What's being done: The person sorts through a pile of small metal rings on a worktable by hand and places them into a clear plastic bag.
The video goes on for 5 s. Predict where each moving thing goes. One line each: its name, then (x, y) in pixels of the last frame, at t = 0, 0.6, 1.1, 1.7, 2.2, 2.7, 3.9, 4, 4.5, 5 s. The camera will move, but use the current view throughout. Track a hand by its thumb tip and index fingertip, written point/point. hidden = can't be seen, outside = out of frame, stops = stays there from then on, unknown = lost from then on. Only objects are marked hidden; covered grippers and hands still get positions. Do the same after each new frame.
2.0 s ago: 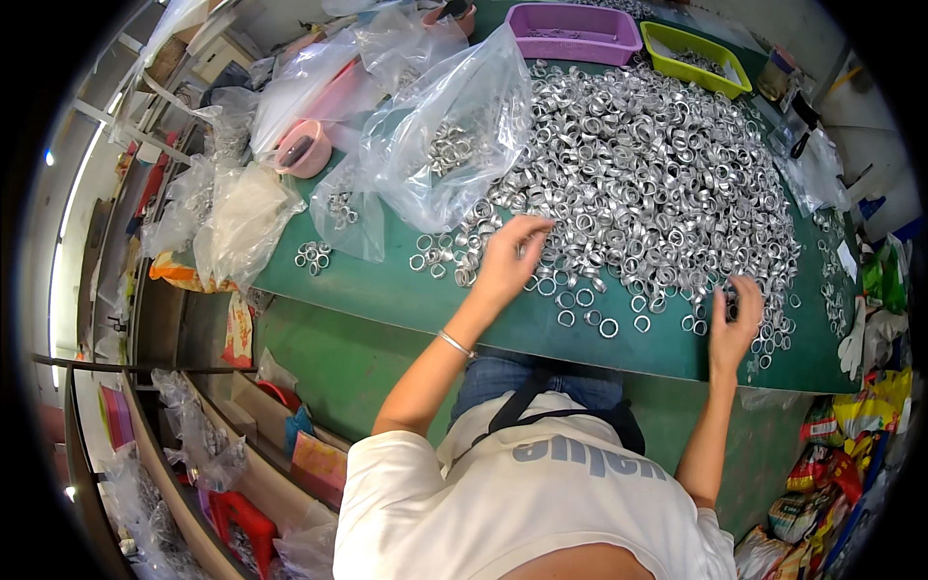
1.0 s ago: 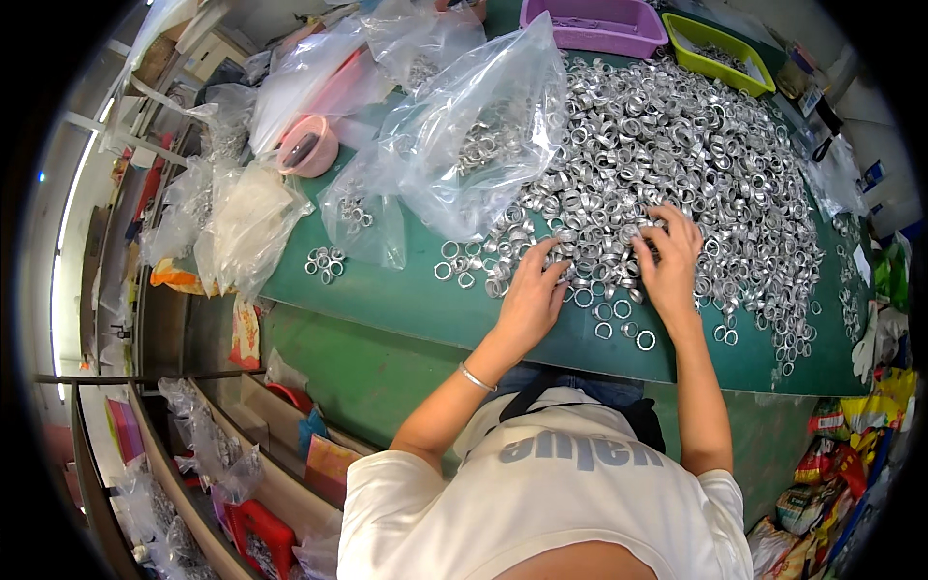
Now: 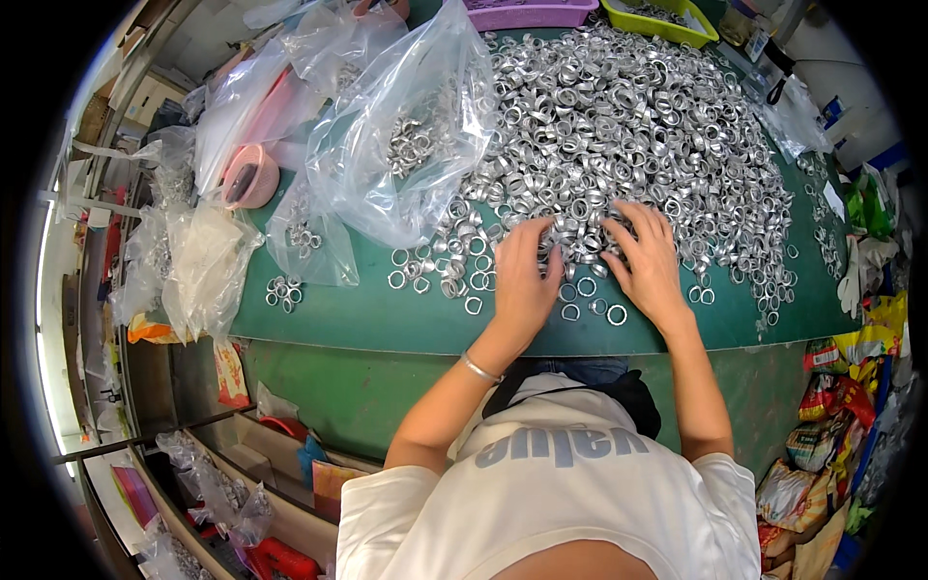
handful of metal rings: hidden hidden hidden hidden hidden hidden (535, 254) (514, 230) stops
left hand: (556, 251)/(553, 226) (541, 285)/(543, 261) (544, 297)/(551, 278) (507, 270)/(512, 241) (478, 228)/(470, 204) (531, 240)/(526, 225) (536, 233)/(548, 224) (528, 218)/(538, 205) (541, 171)/(532, 154) (516, 201)/(525, 197)
right hand: (613, 254)/(607, 221) (667, 278)/(668, 270) (611, 287)/(612, 257) (606, 253)/(613, 254) (616, 232)/(612, 213) (588, 241)/(592, 236) (576, 200)/(572, 174) (575, 208)/(571, 180) (585, 194)/(575, 173) (633, 193)/(627, 176)

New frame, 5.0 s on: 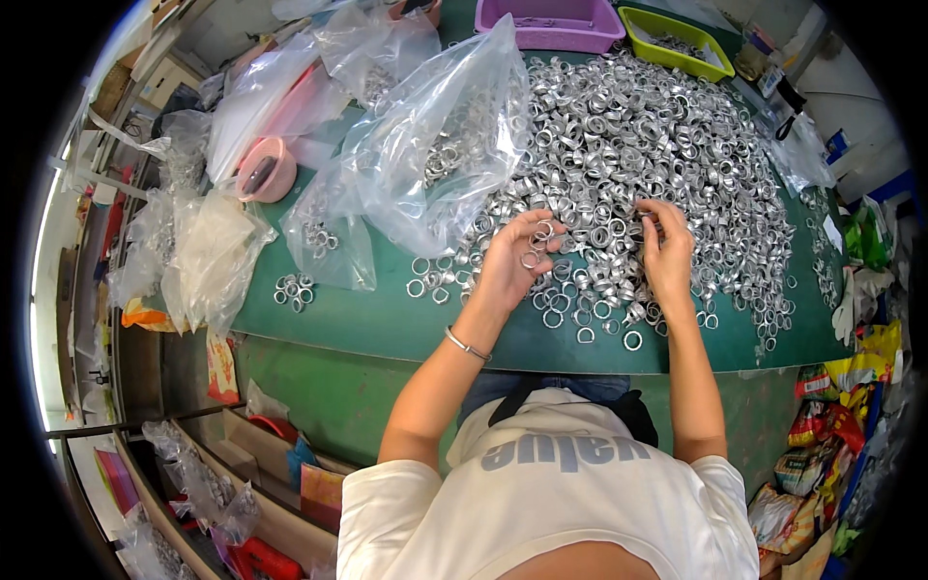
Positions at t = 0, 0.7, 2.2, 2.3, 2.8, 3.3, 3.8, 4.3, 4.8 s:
handful of metal rings: (538, 245) (547, 281) (576, 295) (582, 298) (610, 266) (600, 256) (587, 261) (594, 265) (602, 264)
left hand: (540, 220)/(548, 216) (559, 258)/(568, 245) (591, 268)/(605, 268) (597, 267)/(611, 266) (620, 240)/(627, 231) (601, 229)/(616, 227) (598, 240)/(613, 234) (603, 240)/(618, 234) (605, 246)/(621, 240)
right hand: (649, 220)/(645, 204) (650, 288)/(656, 282) (645, 207)/(649, 193) (643, 190)/(647, 175) (643, 194)/(649, 175) (628, 239)/(631, 217) (664, 178)/(659, 162) (656, 212)/(663, 204) (637, 238)/(637, 229)

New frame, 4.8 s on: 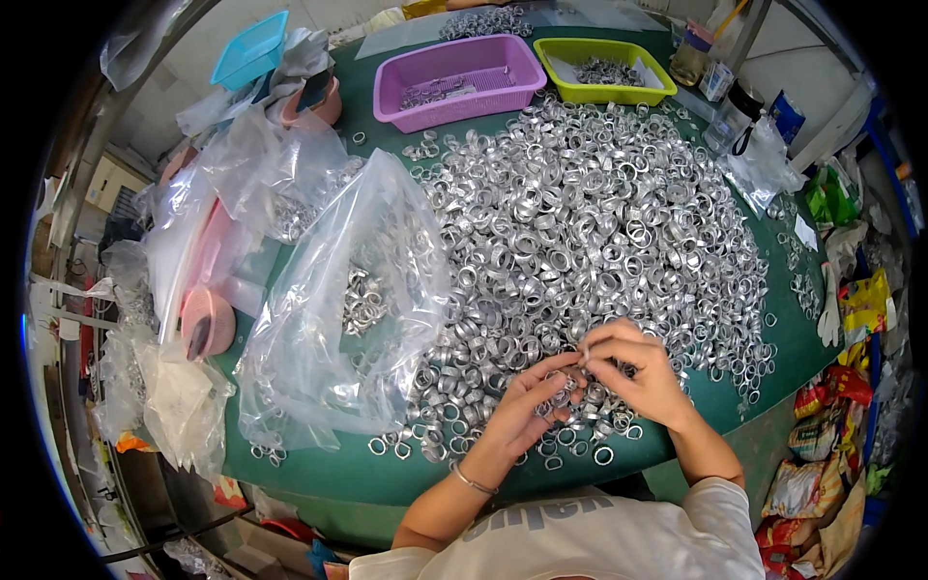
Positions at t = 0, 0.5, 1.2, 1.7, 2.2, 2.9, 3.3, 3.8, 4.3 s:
handful of metal rings: (558, 394) (547, 398) (546, 394) (545, 399) (545, 401) (550, 397) (550, 384) (538, 387) (538, 387)
left hand: (558, 377)/(576, 357) (553, 378)/(569, 363) (554, 378)/(568, 355) (548, 367)/(565, 358) (551, 373)/(566, 373) (546, 369)/(563, 372) (535, 358)/(553, 331) (535, 362)/(544, 357) (533, 360)/(546, 361)
right hand: (593, 365)/(592, 356) (587, 257)/(583, 233) (582, 246)/(586, 236) (559, 295)/(561, 255) (545, 278)/(548, 240) (616, 202)/(620, 191) (574, 348)/(581, 335) (570, 295)/(576, 253) (596, 348)/(596, 325)

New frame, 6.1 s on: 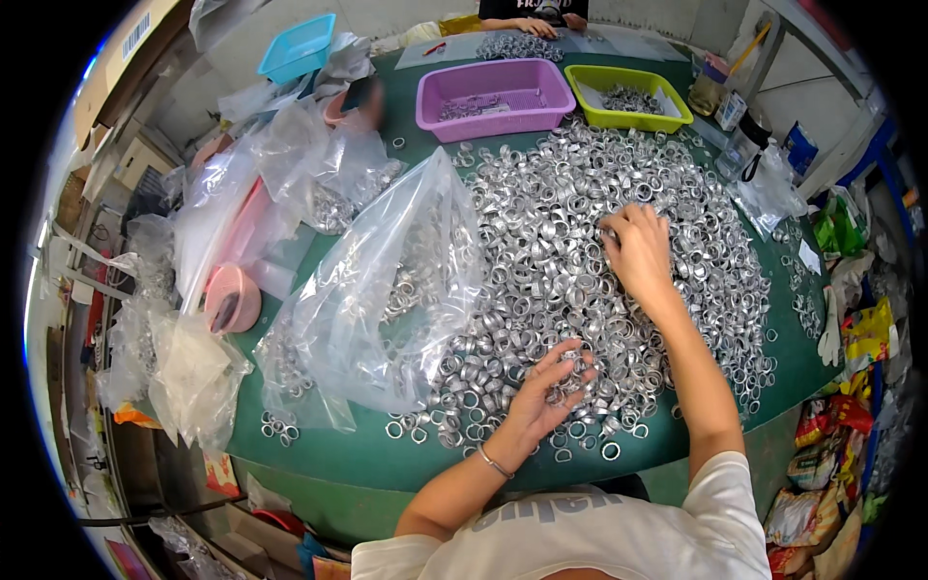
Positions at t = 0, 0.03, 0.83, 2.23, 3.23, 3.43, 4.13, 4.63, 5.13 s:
large clear plastic bag: (389, 286) (389, 286) (389, 286) (389, 286) (389, 286) (389, 286) (391, 269) (390, 276) (385, 265)
handful of metal rings: (567, 380) (566, 379) (570, 381) (575, 382) (564, 382) (514, 350) (392, 285) hidden hidden
left hand: (568, 363)/(576, 340) (567, 363)/(575, 341) (563, 357)/(575, 350) (575, 364)/(585, 351) (556, 351)/(568, 348) (494, 323)/(497, 313) (384, 279)/(375, 261) (409, 356)/(407, 327) (375, 291)/(368, 263)
right hand: (607, 240)/(604, 232) (607, 237)/(604, 230) (606, 232)/(599, 225) (593, 246)/(584, 227) (592, 347)/(579, 313) (585, 353)/(578, 320) (579, 344)/(579, 316) (408, 305)/(400, 279) (416, 297)/(410, 280)

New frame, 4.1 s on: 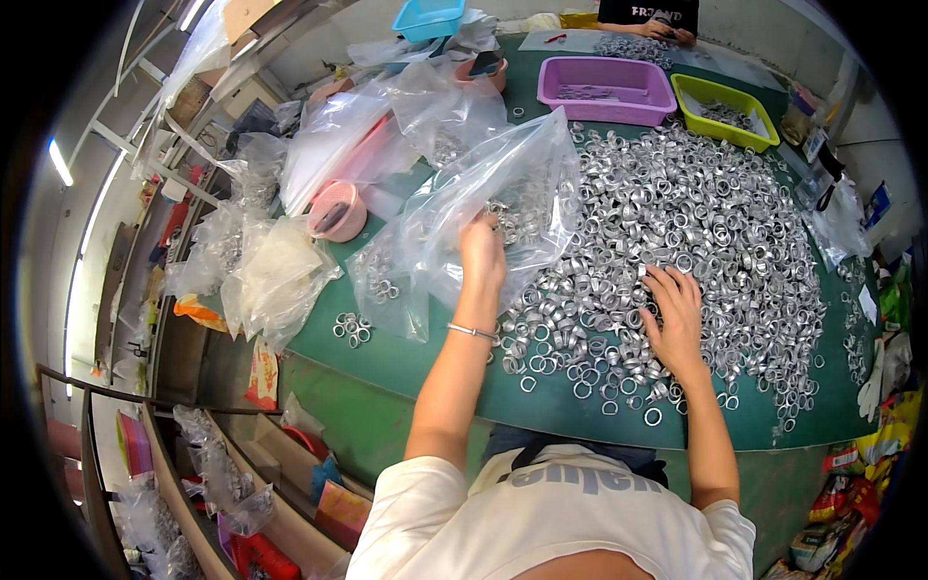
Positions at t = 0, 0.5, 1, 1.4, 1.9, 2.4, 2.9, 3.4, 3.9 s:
handful of metal rings: hidden hidden hidden hidden hidden hidden hidden (479, 249) (490, 335)
left hand: (490, 212)/(484, 200) (497, 280)/(502, 255) (476, 229)/(475, 204) (480, 220)/(484, 198) (479, 210)/(478, 191) (473, 198)/(475, 195) (482, 210)/(484, 197) (502, 242)/(495, 253) (505, 309)/(523, 309)
right hand: (646, 309)/(650, 280) (505, 241)/(503, 217) (511, 242)/(508, 227) (516, 206)/(514, 202) (509, 228)/(507, 219) (509, 206)/(505, 202) (511, 209)/(513, 202) (516, 217)/(518, 215) (510, 216)/(512, 219)

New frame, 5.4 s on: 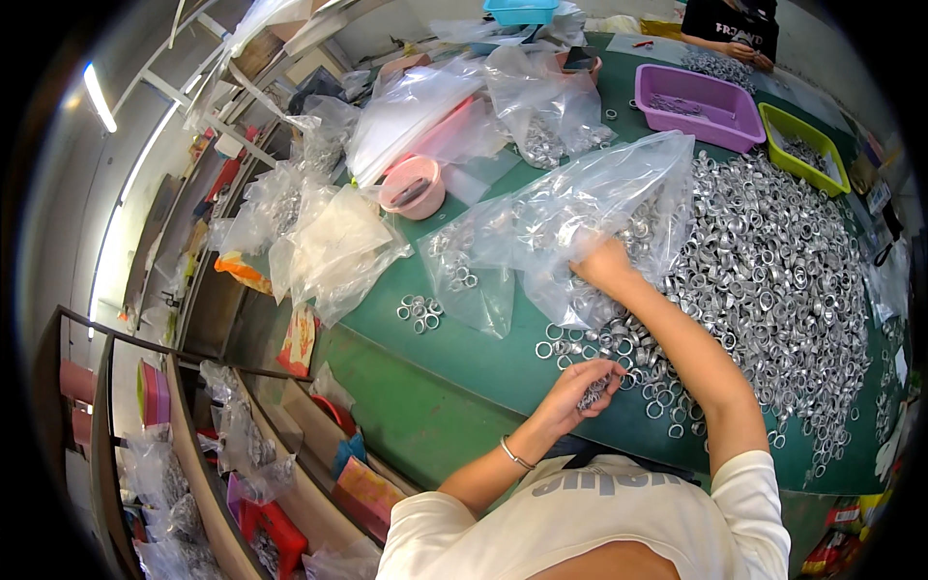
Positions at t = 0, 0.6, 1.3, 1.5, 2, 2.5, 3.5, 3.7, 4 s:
handful of metal rings: (594, 390) (584, 370) (469, 274) (467, 272) (462, 267) stops
left hand: (608, 363)/(622, 372) (570, 342)/(595, 337) (443, 262)/(447, 255) (421, 234)/(431, 224) (552, 353)/(544, 324) (593, 386)/(593, 355) (611, 345)/(608, 332) (606, 343)/(604, 332) (605, 334)/(606, 327)
right hand: (575, 250)/(577, 244) (589, 340)/(576, 321) (581, 407)/(575, 396) (596, 408)/(593, 397) (647, 397)/(648, 371) (699, 370)/(698, 352) (683, 417)/(689, 401) (652, 445)/(661, 416) (626, 420)/(630, 394)

